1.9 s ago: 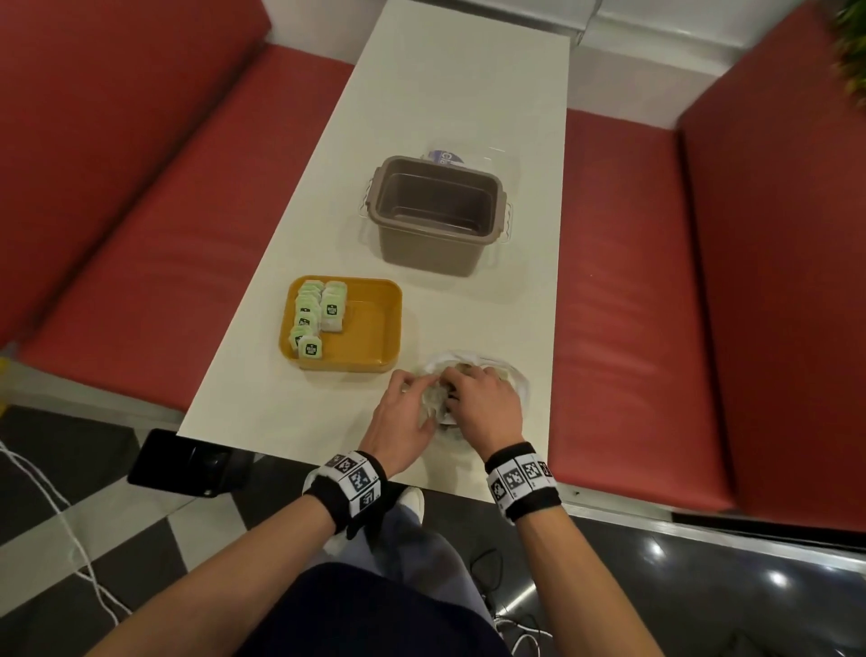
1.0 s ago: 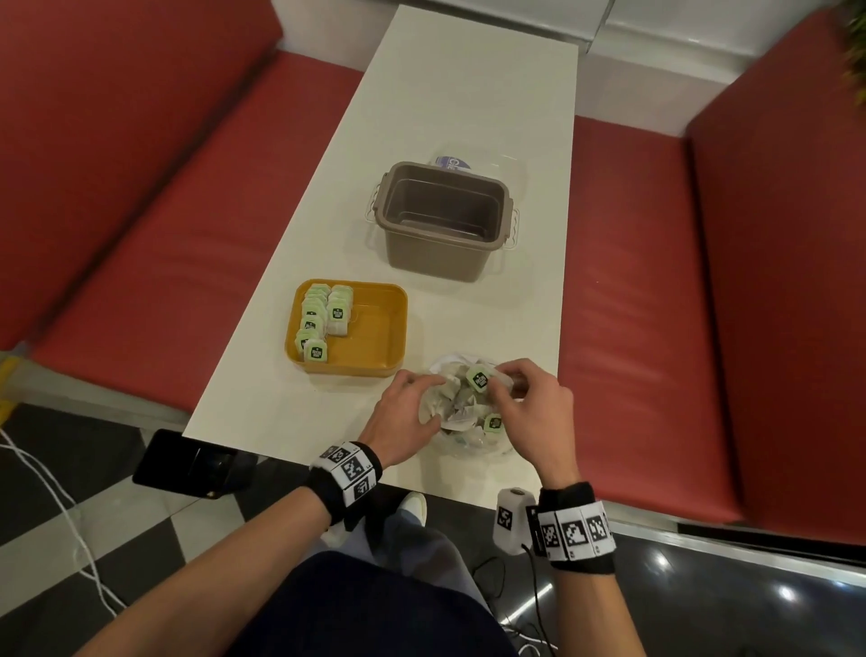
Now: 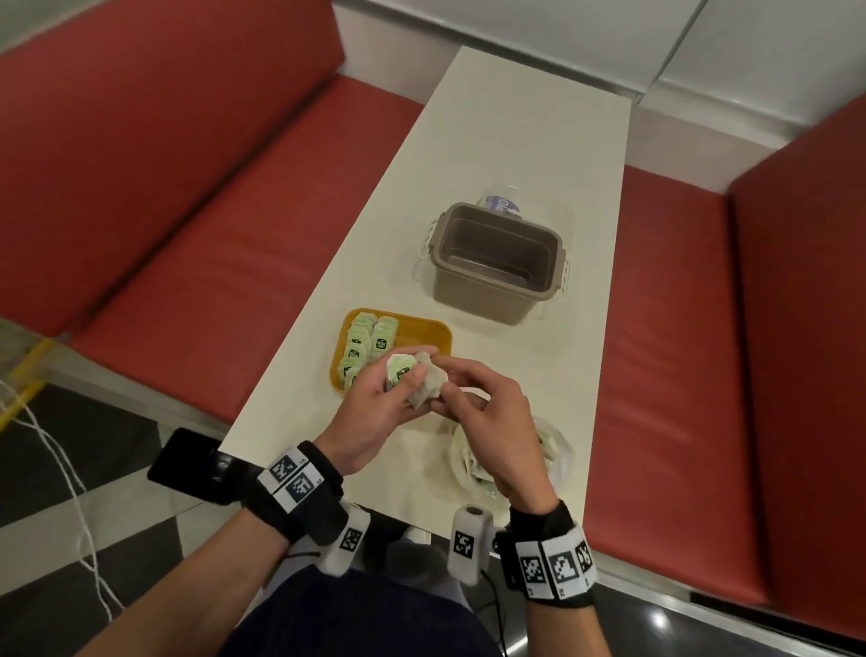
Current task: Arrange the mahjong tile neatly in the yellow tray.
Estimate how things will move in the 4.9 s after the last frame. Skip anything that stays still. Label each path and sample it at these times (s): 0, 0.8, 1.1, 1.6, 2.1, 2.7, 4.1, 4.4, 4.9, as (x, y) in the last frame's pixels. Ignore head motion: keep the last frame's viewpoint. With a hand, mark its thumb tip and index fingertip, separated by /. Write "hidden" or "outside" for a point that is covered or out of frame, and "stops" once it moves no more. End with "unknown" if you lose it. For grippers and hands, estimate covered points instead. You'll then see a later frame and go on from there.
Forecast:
bunch of green and white tiles: (413, 375) (312, 359) (286, 366) (263, 379) (260, 378) (268, 373) (288, 347) (295, 358) (312, 363)
green and white tile: hidden (397, 339) (376, 359) (377, 353) (370, 356) (377, 350) hidden hidden hidden
left hand: (420, 368)/(432, 355) (332, 348)/(340, 350) (305, 355)/(314, 357) (285, 369)/(294, 369) (278, 369)/(288, 369) (285, 369)/(293, 366) (304, 348)/(306, 350) (314, 361)/(310, 360) (331, 372)/(322, 366)
right hand: (444, 383)/(434, 359) (400, 334)/(406, 333) (381, 351)/(381, 349) (385, 351)/(394, 339) (372, 376)/(364, 370) (375, 366)/(390, 356) (374, 359)/(382, 351) (354, 381)/(366, 369) (340, 386)/(359, 382)

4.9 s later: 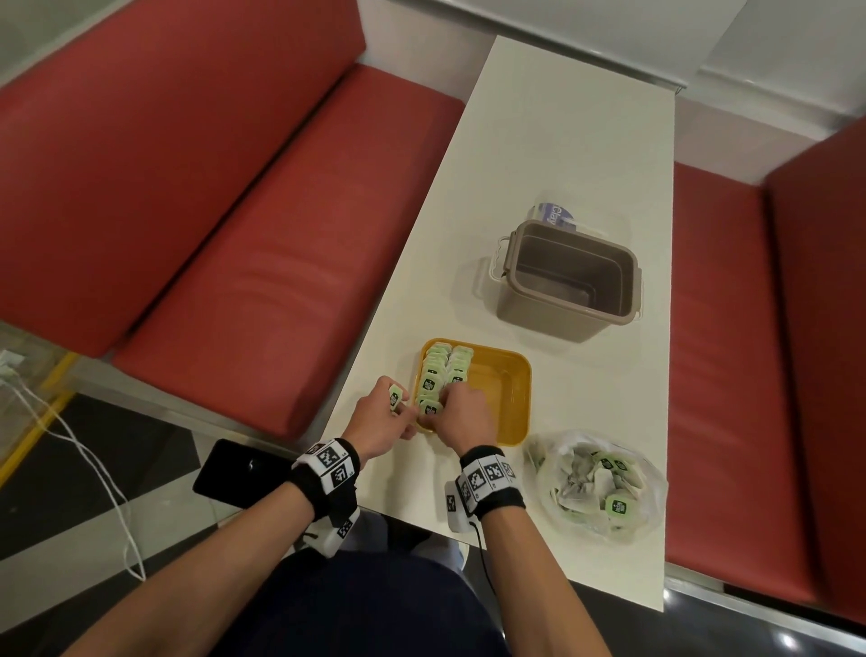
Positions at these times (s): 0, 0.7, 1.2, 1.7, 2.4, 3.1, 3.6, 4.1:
bunch of green and white tiles: (395, 397) (394, 400) (393, 400) (389, 397) (442, 370) (458, 389) (458, 390) hidden
left hand: (415, 406)/(404, 399) (415, 409)/(402, 400) (416, 410)/(403, 400) (415, 406)/(401, 396) (449, 381)/(448, 378) (418, 403)/(411, 377) (418, 408)/(417, 379) (469, 395)/(472, 372)
right hand: (418, 416)/(439, 412) (432, 419)/(452, 386) (435, 412)/(438, 380) (432, 394)/(435, 390) (451, 368)/(455, 365) (461, 401)/(474, 390) (449, 401)/(458, 396) (563, 390)/(572, 382)

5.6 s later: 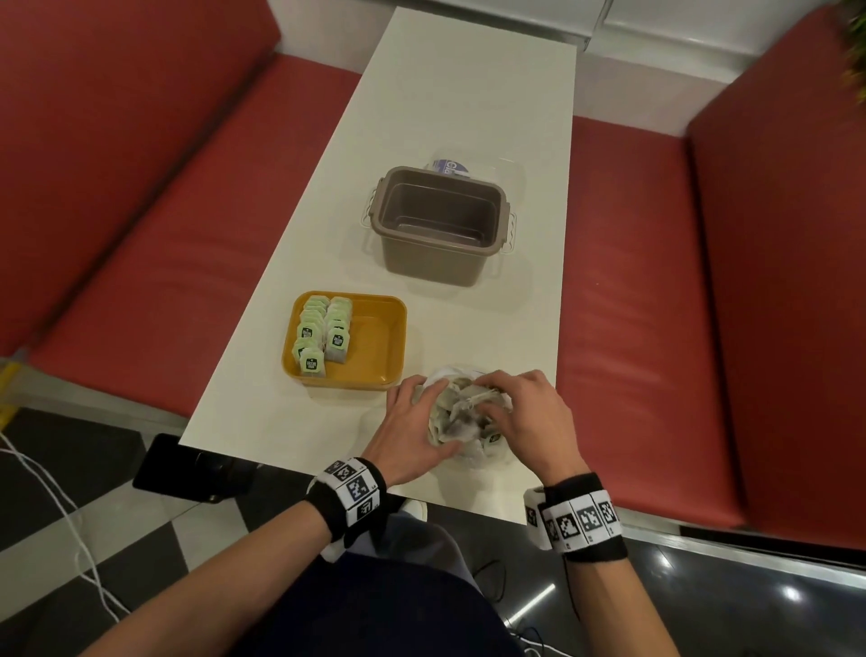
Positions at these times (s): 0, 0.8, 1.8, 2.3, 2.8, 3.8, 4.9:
bunch of green and white tiles: (467, 398) (413, 362) (297, 341) (245, 344) (241, 353) (255, 345) (250, 313)
green and white tile: hidden hidden hidden (340, 300) (335, 344) (323, 338) hidden
left hand: (464, 441)/(442, 378) (393, 312)/(436, 326) (316, 321)/(322, 327) (266, 320)/(271, 328) (262, 337)/(262, 341) (261, 343)/(273, 331) (263, 296)/(271, 309)
right hand: (483, 400)/(480, 378) (410, 367)/(413, 347) (329, 341)/(323, 317) (342, 300)/(348, 296) (338, 343)/(337, 339) (330, 329)/(346, 318) (287, 328)/(273, 317)

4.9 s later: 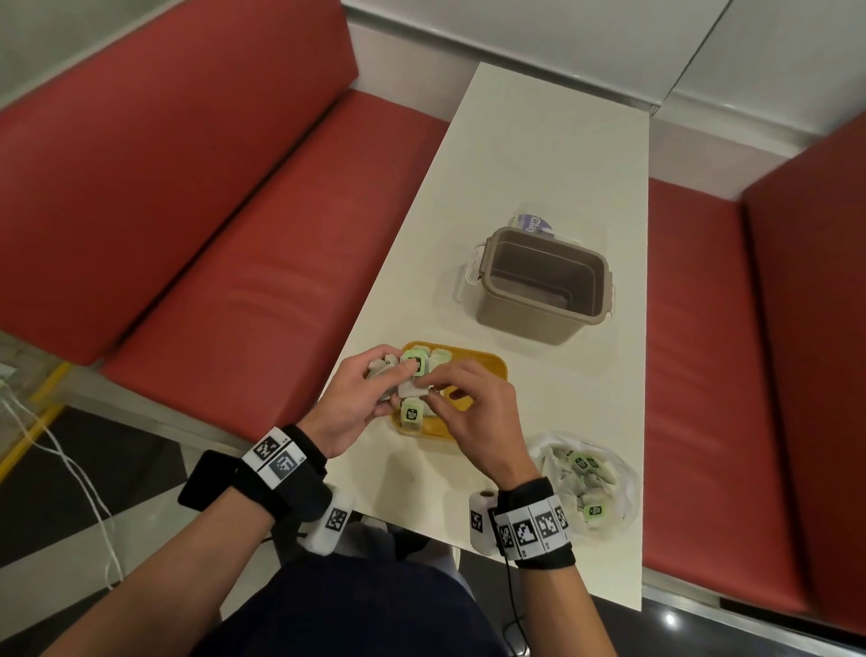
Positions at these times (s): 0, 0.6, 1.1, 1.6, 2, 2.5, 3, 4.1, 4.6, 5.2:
bunch of green and white tiles: (395, 375) (395, 374) (369, 387) (381, 386) (388, 389) (392, 393) (390, 385) (369, 405) (387, 388) (368, 393)
green and white tile: (414, 366) (435, 365) (433, 396) (433, 401) (433, 401) (433, 401) hidden hidden hidden hidden
green and white tile: hidden hidden hidden hidden hidden hidden (426, 366) (432, 410) stops
left hand: (413, 361)/(411, 371) (429, 377)/(423, 372) (394, 387)/(391, 387) (394, 389)/(397, 376) (404, 366)/(400, 371) (393, 355)/(401, 373) (418, 381)/(419, 385) (396, 421)/(388, 402) (407, 389)/(406, 391) (398, 385)/(392, 386)
right hand: (431, 394)/(423, 383) (438, 379)/(447, 369) (439, 409)/(443, 405) (438, 382)/(449, 377) (393, 414)/(410, 387) (407, 402)/(414, 400) (434, 369)/(446, 361) (439, 419)/(451, 402) (413, 376)/(415, 380) (468, 359)/(465, 357)

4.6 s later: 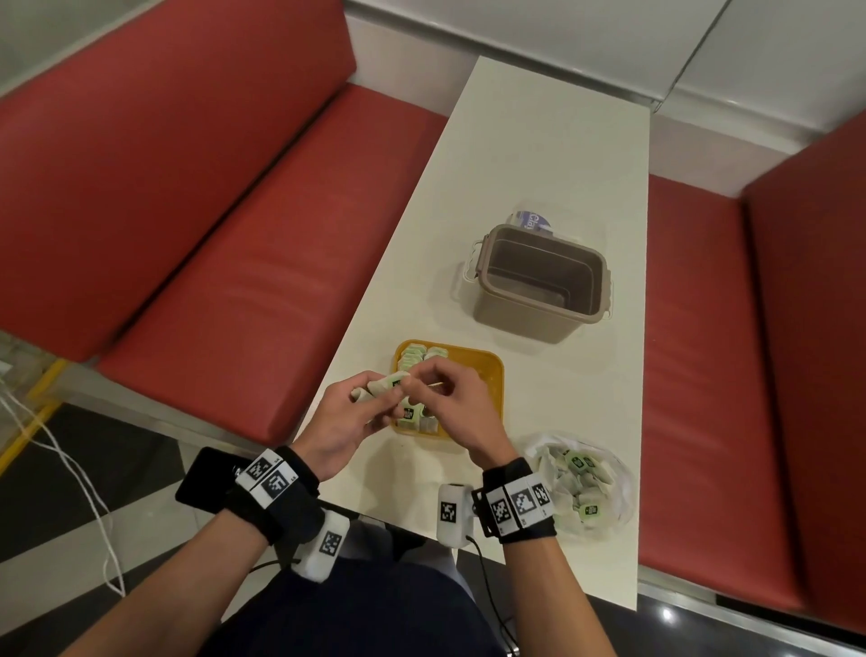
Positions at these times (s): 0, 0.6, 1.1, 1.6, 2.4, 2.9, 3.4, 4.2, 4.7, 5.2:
bunch of green and white tiles: (382, 387) (363, 392) (370, 404) (369, 401) (417, 375) (427, 361) (465, 363) (456, 363) stops
left hand: (401, 389)/(401, 391) (393, 384)/(387, 385) (396, 412)/(387, 394) (400, 407)/(384, 392) (403, 374)/(401, 361) (432, 386)/(429, 365) (391, 392)/(381, 371) (391, 406)/(392, 383) (476, 413)/(487, 401) (568, 485)/(569, 448)
right hand: (408, 376)/(410, 380) (463, 358)/(460, 356) (459, 354)/(456, 354) (464, 354)/(467, 344) (442, 374)/(438, 367) (433, 363)/(446, 348) (475, 361)/(473, 361) (456, 366)/(466, 376) (604, 417)/(601, 410) (578, 485)/(590, 454)

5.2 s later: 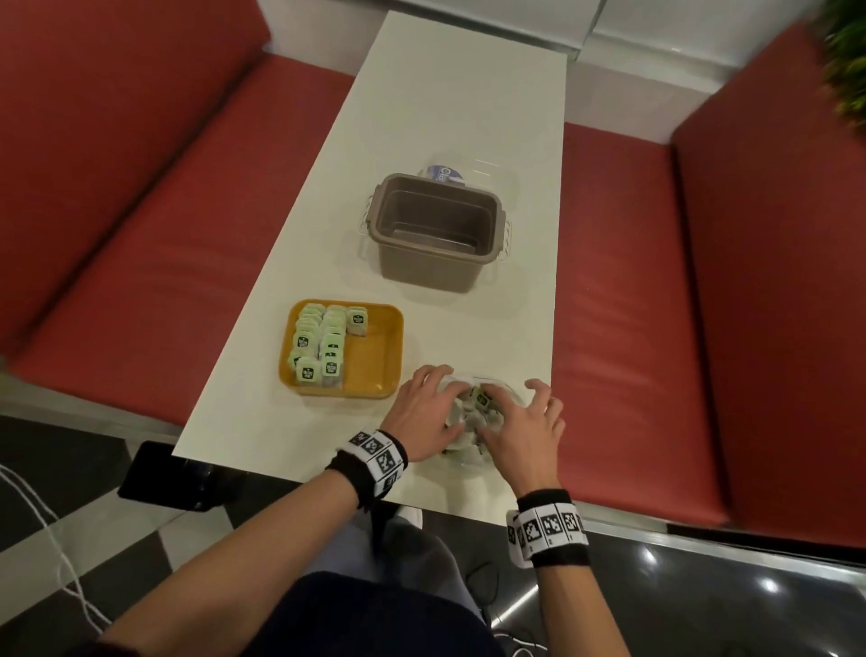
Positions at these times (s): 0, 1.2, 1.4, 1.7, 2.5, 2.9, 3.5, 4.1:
bunch of green and white tiles: hidden hidden hidden (500, 381) (397, 323) (289, 311) (245, 283) (259, 328)
green and white tile: hidden hidden hidden hidden (395, 355) (290, 340) (267, 313) (314, 309)
clear plastic bag of tiles: (474, 417) (473, 417) (475, 412) (478, 416) (445, 404) stops
left hand: (463, 421)/(466, 387) (470, 376)/(472, 368) (463, 368)/(474, 358) (467, 364)/(483, 360) (370, 279)/(425, 298) (297, 278)/(326, 301) (244, 270)/(283, 287) (276, 321)/(288, 307)
right hand: (474, 420)/(487, 390) (482, 415)/(488, 400) (492, 407)/(496, 405) (501, 382)/(509, 383) (392, 317)/(401, 300) (294, 292)/(335, 279) (258, 317)/(277, 317) (315, 309)/(312, 303)

